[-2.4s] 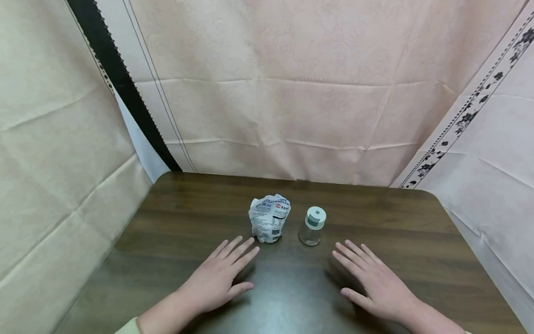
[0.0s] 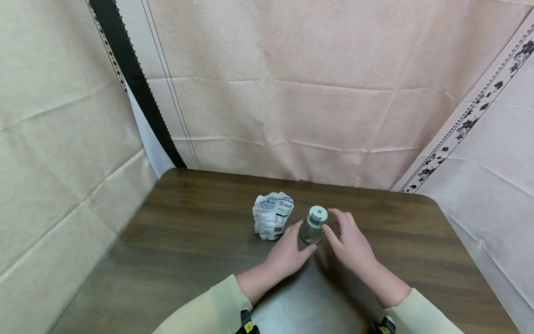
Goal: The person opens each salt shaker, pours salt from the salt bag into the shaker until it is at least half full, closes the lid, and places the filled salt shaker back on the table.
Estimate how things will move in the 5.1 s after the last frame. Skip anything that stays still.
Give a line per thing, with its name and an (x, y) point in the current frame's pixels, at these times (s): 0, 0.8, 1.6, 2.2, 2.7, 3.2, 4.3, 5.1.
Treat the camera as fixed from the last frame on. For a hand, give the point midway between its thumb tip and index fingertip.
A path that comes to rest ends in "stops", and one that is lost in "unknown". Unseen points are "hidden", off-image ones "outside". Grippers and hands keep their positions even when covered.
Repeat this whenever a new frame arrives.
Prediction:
left hand: (307, 232) (314, 221) (314, 221) (316, 225) stops
right hand: (323, 218) (312, 207) (307, 209) (310, 213) (311, 215) (310, 216) stops

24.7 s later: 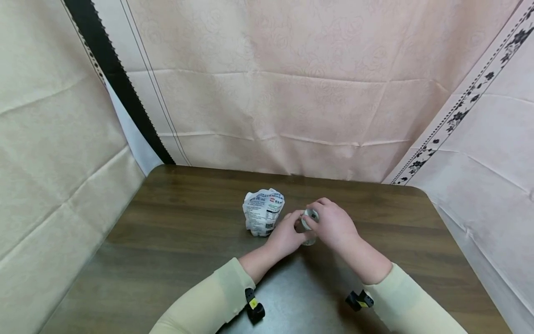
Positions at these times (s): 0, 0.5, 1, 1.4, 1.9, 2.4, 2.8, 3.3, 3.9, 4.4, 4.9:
pale green salt shaker lid: (311, 217) (311, 219) (312, 220) (312, 217) (312, 218) (311, 219) (311, 219) (318, 211) (333, 217) (332, 227) (332, 234)
right hand: (304, 215) (303, 217) (305, 220) (304, 214) (303, 217) (303, 221) (304, 221) (312, 211) (325, 215) (326, 225) (326, 232)

